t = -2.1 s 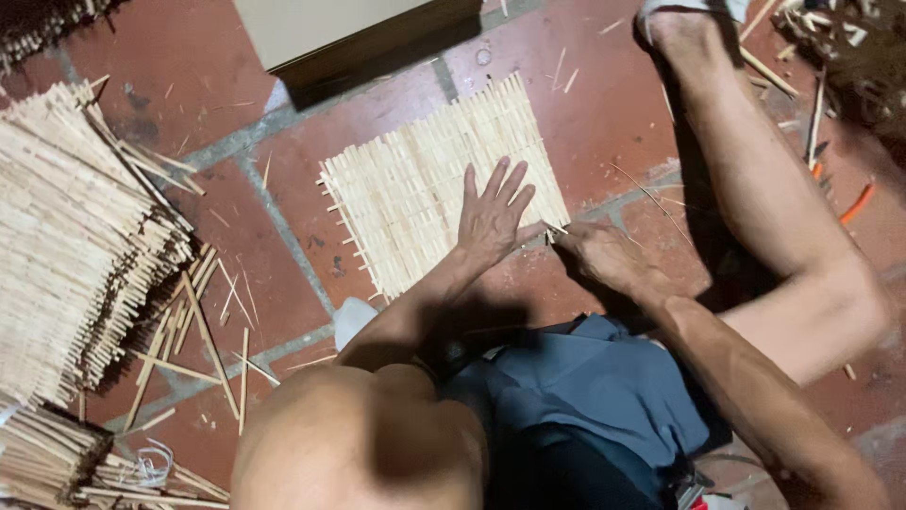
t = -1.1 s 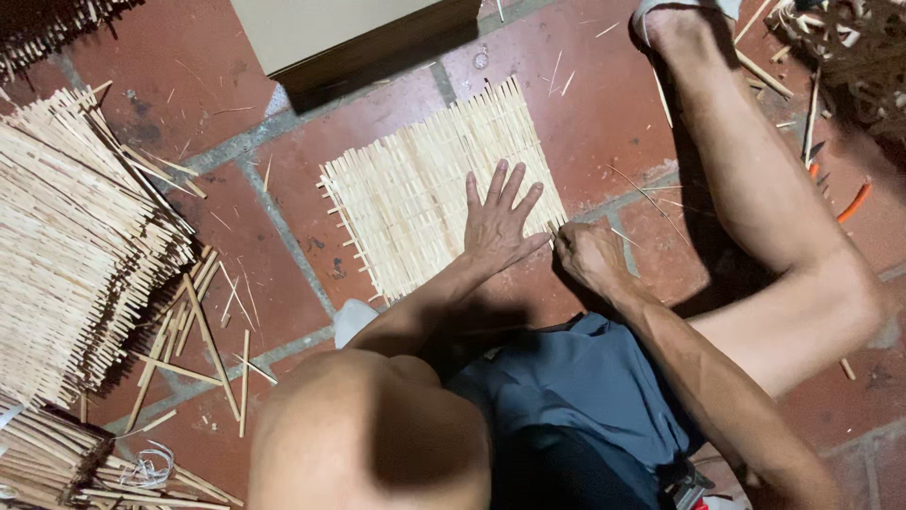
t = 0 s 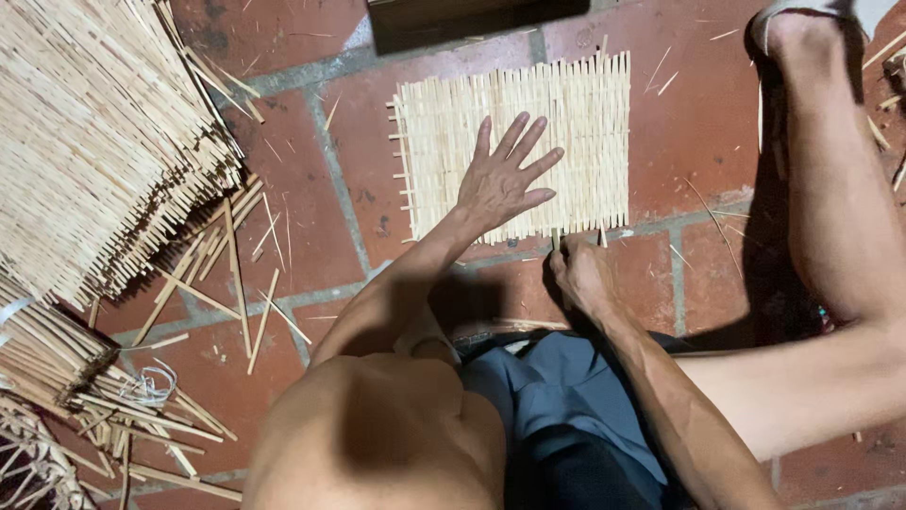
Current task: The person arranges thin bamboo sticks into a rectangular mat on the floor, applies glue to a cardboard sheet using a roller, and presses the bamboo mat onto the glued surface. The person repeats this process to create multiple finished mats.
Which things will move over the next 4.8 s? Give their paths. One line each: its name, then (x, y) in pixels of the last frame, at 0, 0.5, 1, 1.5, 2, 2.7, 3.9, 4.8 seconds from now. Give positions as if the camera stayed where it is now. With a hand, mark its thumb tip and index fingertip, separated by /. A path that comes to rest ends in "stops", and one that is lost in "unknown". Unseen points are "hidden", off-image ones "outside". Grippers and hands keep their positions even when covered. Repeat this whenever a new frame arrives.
flat bamboo strip tool: (559, 258) (563, 269) (524, 268) (528, 270) (531, 268) (501, 266) (478, 276) (538, 268)
left hand: (553, 198)/(561, 151) (556, 197)/(565, 155) (536, 185)/(540, 136) (542, 192)/(546, 142) (542, 185)/(546, 137) (518, 184)/(523, 129) (521, 178)/(525, 128) (552, 190)/(560, 140)
right hand: (557, 250)/(565, 254) (561, 253)/(569, 255) (521, 257)/(532, 261) (524, 261)/(533, 260) (528, 259)/(536, 258) (497, 253)/(508, 259) (472, 262)/(482, 265) (537, 257)/(542, 258)

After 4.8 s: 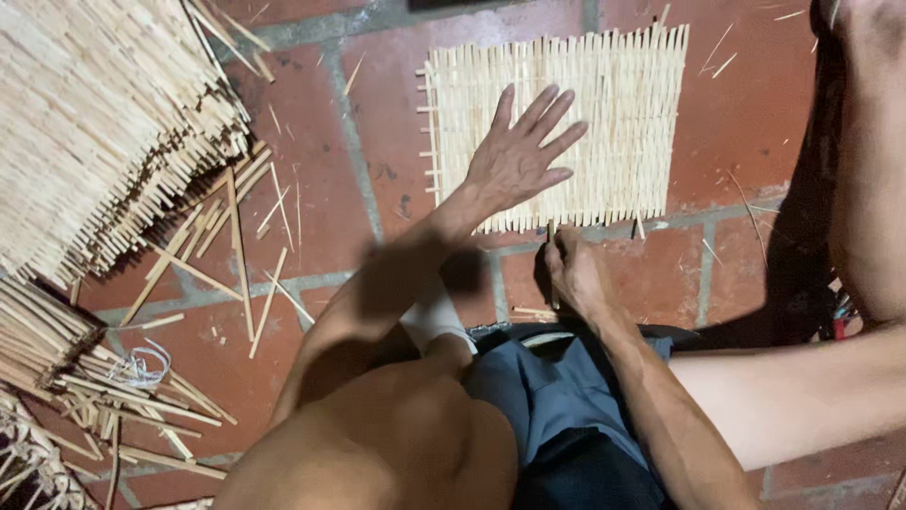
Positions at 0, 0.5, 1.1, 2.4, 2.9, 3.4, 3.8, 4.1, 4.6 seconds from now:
flat bamboo strip tool: (552, 255) (598, 255) (629, 241) (530, 191) (525, 225) (522, 234) (520, 261) (533, 73) (547, 36)
left hand: (574, 174)/(586, 120) (555, 174)/(567, 125) (578, 182)/(597, 144) (522, 190)/(536, 118) (529, 175)/(530, 117) (531, 177)/(531, 119) (536, 176)/(532, 121) (535, 182)/(512, 149) (547, 182)/(536, 127)
right hand: (552, 243)/(556, 244) (592, 248)/(593, 243) (620, 247)/(623, 240) (525, 213)/(534, 210) (518, 226)/(528, 225) (516, 238)/(524, 233) (516, 263)/(519, 249) (524, 89)/(544, 96) (537, 67)/(524, 70)

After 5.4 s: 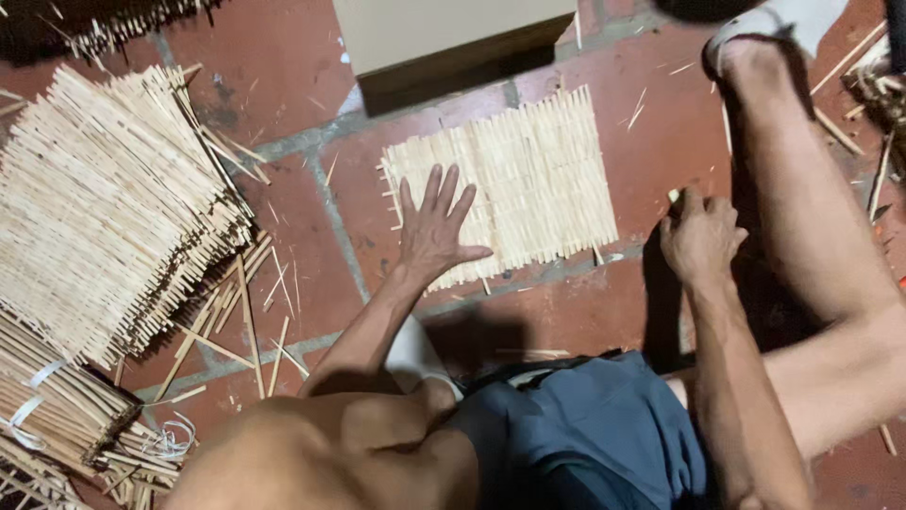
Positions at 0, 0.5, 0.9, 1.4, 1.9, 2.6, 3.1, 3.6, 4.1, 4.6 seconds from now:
flat bamboo strip tool: (675, 198) (685, 229) (685, 229) (678, 226) (693, 263) (605, 144) (549, 93) (566, 89) (532, 96) (522, 103)
left hand: (489, 259)/(471, 187) (456, 290)/(437, 220) (451, 287)/(425, 224) (528, 247)/(509, 191) (558, 254)/(545, 197) (558, 261)/(555, 205) (558, 264)/(554, 208) (558, 261)/(554, 205) (562, 264)/(558, 208) (567, 269)/(561, 210)
right hand: (670, 220)/(685, 196) (583, 207)/(586, 186) (771, 139)/(771, 123) (669, 238)/(683, 215) (705, 240)/(731, 220) (618, 146)/(610, 142) (552, 93)/(552, 95) (560, 89)/(559, 89) (538, 94)/(535, 92) (529, 106)/(525, 104)

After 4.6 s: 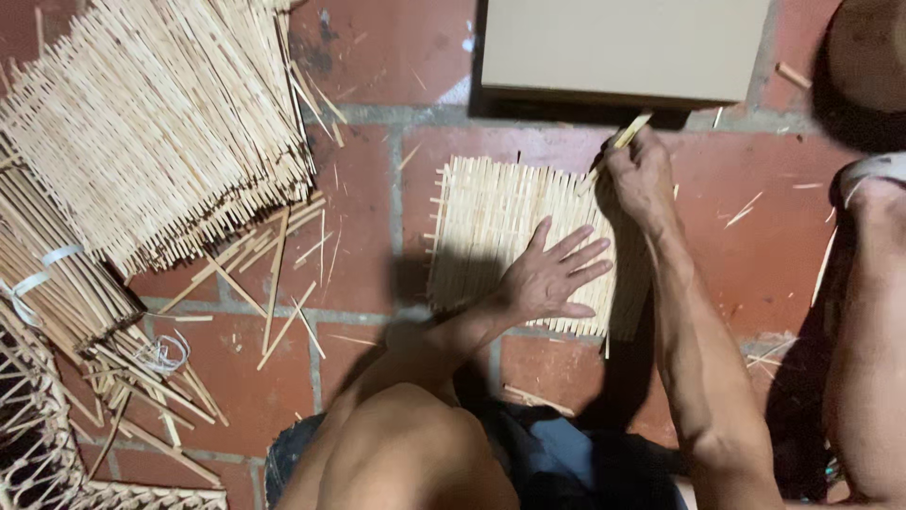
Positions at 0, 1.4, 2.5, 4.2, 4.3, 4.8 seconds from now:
flat bamboo strip tool: (617, 147) (586, 151) (740, 236) (695, 346) stops
left hand: (591, 321)/(608, 261) (578, 290)/(577, 233) (559, 280)/(561, 224) (477, 241)/(461, 191) (476, 242)/(460, 193) (464, 246)/(449, 201)
right hand: (619, 147)/(615, 144) (598, 139)/(597, 141) (746, 213)/(737, 221) outside outside outside

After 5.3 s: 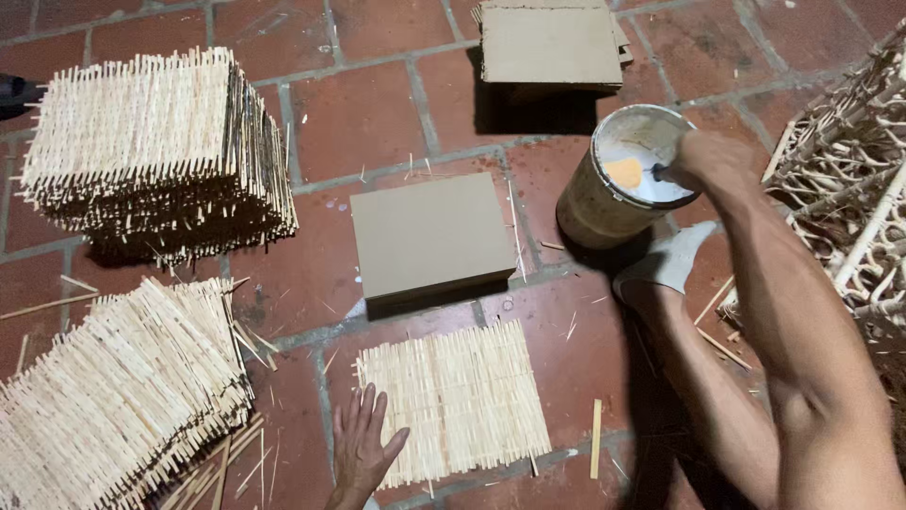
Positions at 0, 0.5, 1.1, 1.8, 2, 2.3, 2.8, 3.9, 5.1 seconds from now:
paint roller with black handle: (631, 173) (655, 162) (678, 139) (423, 219) (476, 218) (445, 218) (464, 193) (491, 241) (400, 250)
left hand: (405, 433)/(379, 396) (408, 416)/(384, 379) (418, 399)/(399, 358) (468, 403)/(451, 357) stops
right hand: (659, 176)/(690, 168) (695, 215)/(718, 211) (699, 213)/(685, 225) (503, 227)/(498, 205) (549, 201)/(551, 192) (521, 203)/(515, 191) (544, 176)/(545, 175) (510, 308)/(526, 307) (461, 258)/(470, 249)

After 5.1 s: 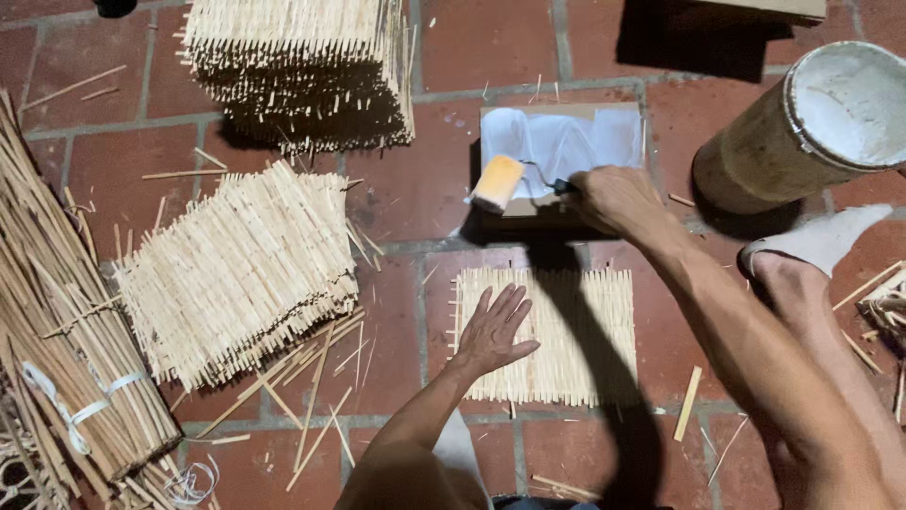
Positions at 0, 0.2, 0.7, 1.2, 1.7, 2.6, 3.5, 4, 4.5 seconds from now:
paint roller with black handle: (504, 181) (517, 193) (628, 189) (519, 173) (589, 154) (577, 122) (844, 20) (859, 142) (876, 152)
left hand: (537, 346)/(527, 300) (533, 346)/(523, 300) (536, 347)/(526, 301) (538, 350)/(527, 304) (536, 353)/(525, 308) (541, 361)/(529, 315) (521, 350)/(512, 305) (517, 333)/(506, 287) (443, 200)/(444, 221)
right hand: (568, 201)/(577, 193) (591, 191)/(597, 182) (718, 195)/(752, 185) (588, 163)/(587, 146) (662, 145)/(663, 128) (653, 102)/(652, 80) (886, 127)/(891, 119) (849, 251)/(867, 240) (684, 167)/(681, 170)

